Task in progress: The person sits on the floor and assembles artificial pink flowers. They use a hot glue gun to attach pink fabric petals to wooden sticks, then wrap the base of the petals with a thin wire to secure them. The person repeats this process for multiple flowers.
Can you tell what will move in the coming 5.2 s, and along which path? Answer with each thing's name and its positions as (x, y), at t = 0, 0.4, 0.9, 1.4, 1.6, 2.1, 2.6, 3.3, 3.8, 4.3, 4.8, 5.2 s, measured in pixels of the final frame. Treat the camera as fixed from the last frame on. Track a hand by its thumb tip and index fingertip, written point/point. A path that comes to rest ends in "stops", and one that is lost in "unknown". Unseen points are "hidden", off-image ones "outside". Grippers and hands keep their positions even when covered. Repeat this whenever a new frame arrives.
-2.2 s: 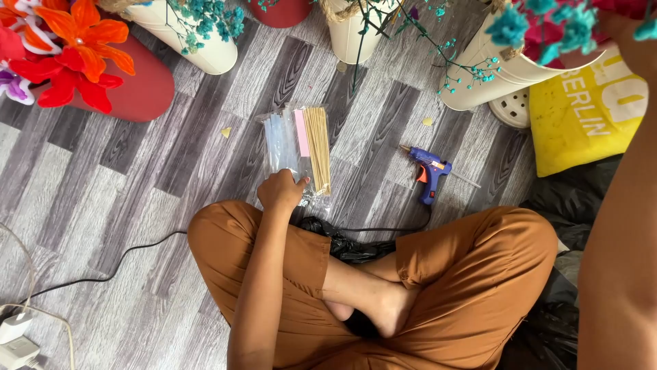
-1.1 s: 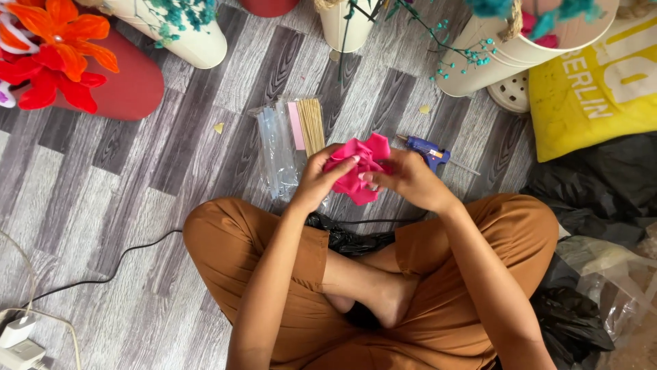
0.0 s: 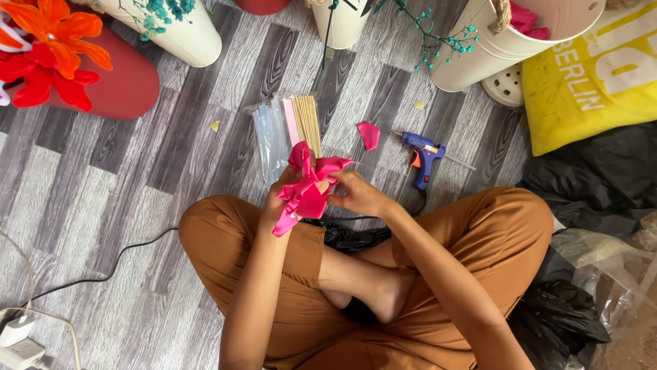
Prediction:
bunch of pink fabric petals: (306, 187) (287, 189) (255, 230) (284, 251) (302, 229) (291, 191) (275, 191) (295, 177) (333, 172) (313, 169) (321, 164) (331, 164)
pink satin petal: hidden (364, 201) (437, 124) (387, 121) stops
pink satin petal: hidden hidden hidden hidden hidden (362, 202) (384, 166) (388, 177) stops
left hand: (299, 173)/(304, 164) (282, 177)/(287, 177) (285, 185)/(289, 184) (283, 189)/(289, 185) (286, 191)/(293, 184) (273, 184)/(288, 169) (260, 184)/(273, 155) (287, 162)/(291, 159) (328, 164)/(336, 155) (315, 150)/(320, 155) (322, 153)/(321, 159) (334, 155)/(332, 159)
right hand: (324, 201)/(314, 176) (352, 182)/(344, 187) (433, 118)/(433, 109) (381, 144)/(379, 129) (341, 235)/(319, 180) (368, 192)/(361, 189) (385, 160)/(381, 156) (401, 127)/(396, 119) (348, 204)/(340, 158) (390, 129)/(387, 137) (371, 154)/(366, 127) (373, 138)/(358, 132)

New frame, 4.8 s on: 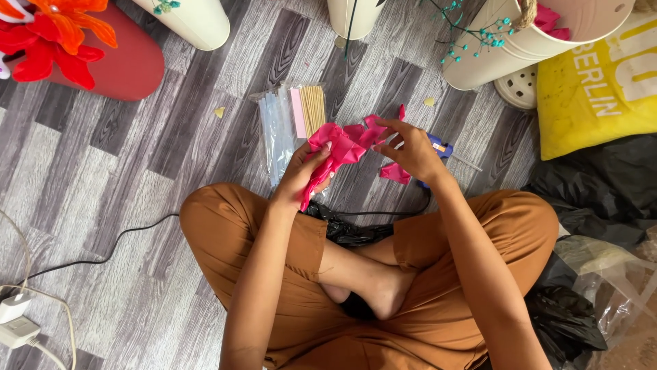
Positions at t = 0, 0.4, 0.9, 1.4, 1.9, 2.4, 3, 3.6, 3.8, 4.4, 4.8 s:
bunch of pink fabric petals: (328, 156) (339, 157) (335, 174) (309, 159) (296, 160) (336, 165) (311, 167) (334, 176) (333, 176) (323, 162) (324, 171)
left hand: (330, 146)/(328, 152) (342, 148)/(339, 153) (348, 158)/(349, 157) (313, 133)/(322, 127) (291, 136)/(299, 127) (344, 163)/(352, 138) (309, 134)/(329, 135) (335, 142)/(353, 164) (338, 147)/(346, 168) (306, 131)/(319, 142) (320, 139)/(336, 152)
right hand: (379, 150)/(375, 122) (385, 133)/(369, 126) (372, 148)/(373, 147) (431, 110)/(432, 120) (371, 144)/(384, 139) (342, 167)/(349, 123) (381, 141)/(387, 127) (344, 177)/(339, 161) (353, 163)/(352, 152) (373, 156)/(374, 135) (333, 179)/(328, 162)

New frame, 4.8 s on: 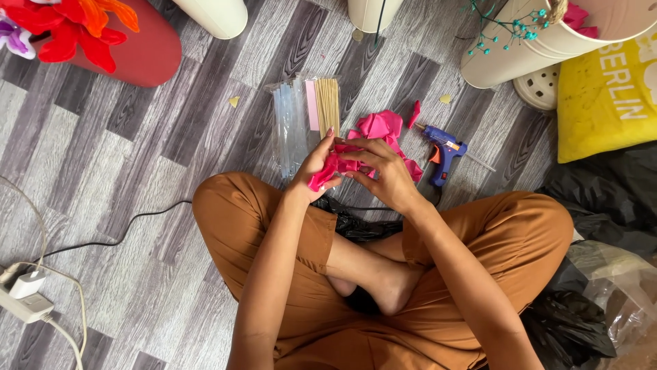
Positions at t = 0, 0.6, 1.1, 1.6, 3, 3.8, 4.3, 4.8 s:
blue hot glue gun: (445, 148) (445, 148) (445, 148) (445, 148) (485, 135) (506, 145) (507, 142) (508, 136)
pack of wooden skewers: (325, 110) (325, 110) (325, 110) (325, 110) (325, 110) (333, 112) (332, 101) (331, 80)
bunch of pink fabric petals: (335, 164) (376, 141) stops
left hand: (332, 132)/(347, 146) (274, 122)/(291, 143) (263, 119)/(284, 136) (366, 113)/(361, 110) (322, 184)/(316, 186) (327, 158)/(322, 142) (321, 146)/(315, 158) (313, 131)/(306, 119)
right hand: (345, 172)/(340, 155) (495, 109)/(515, 97) (416, 154)/(417, 128) (460, 154)/(472, 159) (462, 138)/(464, 148) (471, 135)/(476, 147) stops

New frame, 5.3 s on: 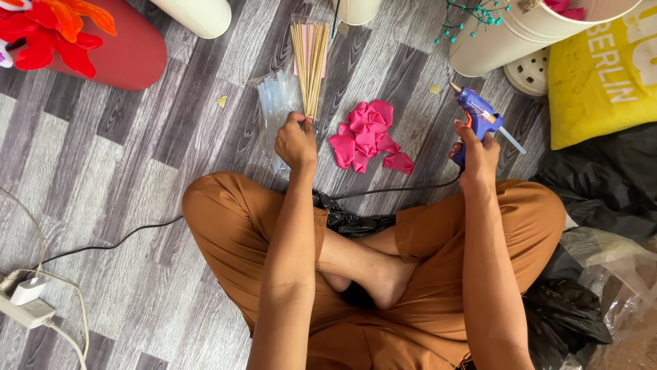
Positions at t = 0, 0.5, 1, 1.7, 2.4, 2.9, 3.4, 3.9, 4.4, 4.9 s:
blue hot glue gun: (476, 116) (472, 118) (444, 120) (467, 115) (444, 128) (433, 133) (454, 132) (453, 130) (464, 137) (464, 145)
single wooden skewer: hidden (293, 118) (332, 125) (405, 153) (404, 152) (403, 108) (380, 113) (355, 101) (336, 83) (375, 78)
pink satin petal: hidden hidden (277, 209) (327, 189) (389, 162) (393, 152) (400, 152) (367, 131) (363, 121) (390, 127)
left hand: (307, 121)/(304, 122) (285, 147)/(284, 150) (297, 187)/(306, 187) (327, 190)/(339, 166) (384, 153)/(394, 165) (397, 143)/(408, 117) (392, 155)/(393, 140) (361, 149)/(366, 153) (350, 133)/(349, 133) (366, 137)/(370, 134)
right hand: (457, 122)/(464, 132) (453, 124)/(457, 136) (425, 127)/(418, 128) (433, 123)/(436, 119) (412, 137)/(416, 134) (403, 143)/(407, 142) (416, 133)/(424, 139) (430, 136)/(436, 159) (443, 151)/(470, 165) (440, 158)/(463, 170)

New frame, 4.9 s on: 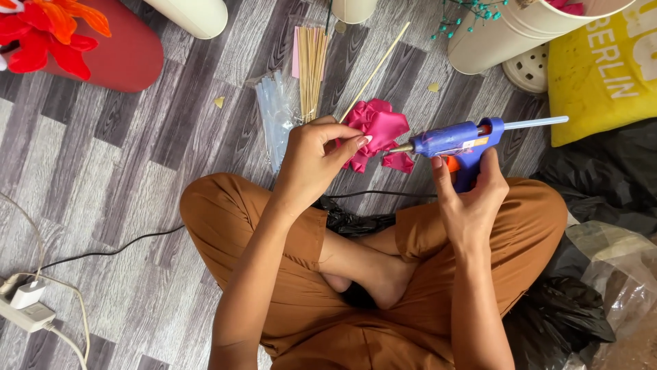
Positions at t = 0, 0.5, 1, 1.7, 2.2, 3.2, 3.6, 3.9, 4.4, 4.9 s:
blue hot glue gun: (461, 145) (450, 145) (448, 142) (453, 142) (461, 142) (453, 125) (446, 121) (445, 121) (444, 123) (440, 127)
single wooden skewer: (370, 79) (373, 77) (370, 79) (361, 77) (363, 80) (374, 82) (380, 92) (363, 101) (385, 122) (465, 192)
pink satin petal: (386, 128) (382, 130) (379, 130) (370, 131) (370, 135) (386, 146) (396, 160) (384, 164) (395, 188) (391, 136)
left hand: (361, 138)/(366, 136) (359, 139)/(364, 138) (356, 142)/(361, 143) (350, 143)/(355, 140) (349, 145)/(354, 142) (357, 152)/(364, 149) (364, 168)/(372, 165) (353, 173)/(360, 169) (365, 196)/(369, 193) (360, 154)/(367, 149)
right hand: (437, 158)/(461, 171) (434, 158)/(456, 172) (431, 156)/(452, 170) (439, 159)/(460, 170) (448, 159)/(467, 170) (436, 142)/(465, 145) (434, 129)/(463, 129) (435, 133)/(466, 134) (401, 98)/(381, 109) (454, 167)/(438, 134)

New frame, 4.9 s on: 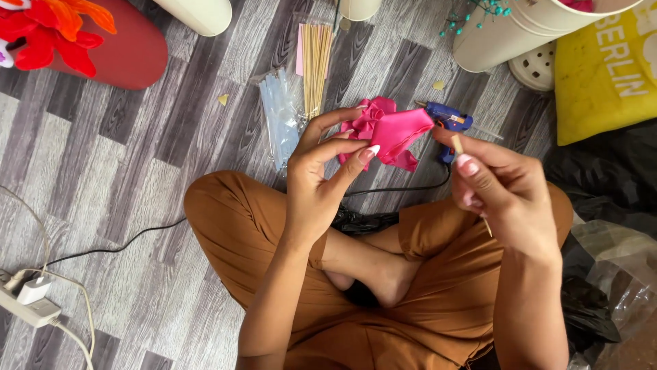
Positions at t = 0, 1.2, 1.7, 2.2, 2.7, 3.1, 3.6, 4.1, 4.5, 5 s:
single wooden skewer: (473, 188) (449, 188) (450, 190) (455, 189) (483, 189) (490, 190) (485, 193) (488, 190) (496, 191) (495, 189)
pink satin petal: (399, 132) (388, 162) (392, 171) (391, 169) (392, 176) (394, 179) (397, 175) (400, 174) (402, 172) (402, 167)
left hand: (368, 150)/(375, 145) (399, 169)/(409, 122) (393, 162)/(413, 142) (392, 168)/(408, 153) (411, 152)/(401, 180) (403, 166)/(413, 158) (412, 164)/(420, 167) (416, 163)/(425, 162) (419, 163)/(426, 160) (410, 155)/(421, 150)
right hand: (463, 163)/(446, 130) (431, 179)/(414, 152) (431, 179)/(413, 156) (432, 175)/(414, 154) (455, 175)/(425, 161) (454, 175)/(425, 158) (438, 178)/(428, 164) (431, 172)/(429, 163) (432, 167)/(434, 156) (439, 165)/(431, 149)

